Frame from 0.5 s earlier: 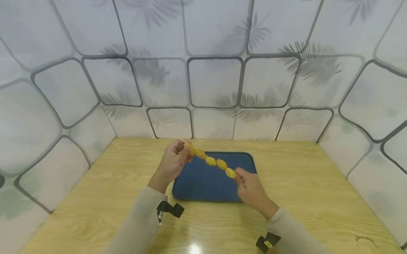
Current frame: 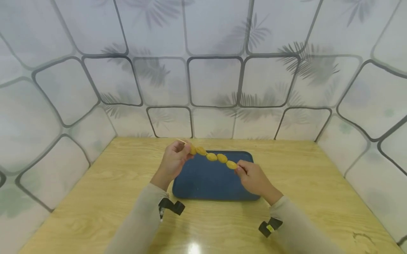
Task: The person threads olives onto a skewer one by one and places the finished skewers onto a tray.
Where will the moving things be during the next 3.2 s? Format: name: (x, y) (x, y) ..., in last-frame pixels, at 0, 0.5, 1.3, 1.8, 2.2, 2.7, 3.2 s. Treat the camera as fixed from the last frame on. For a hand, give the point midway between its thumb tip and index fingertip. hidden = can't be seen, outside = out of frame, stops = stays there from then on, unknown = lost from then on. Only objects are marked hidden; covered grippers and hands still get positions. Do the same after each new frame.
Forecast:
skewer of yellow-green olives: (212, 157) (217, 155) (218, 158) (216, 163) (217, 163) (216, 165) hidden
left hand: (191, 145) (187, 147) (175, 181) stops

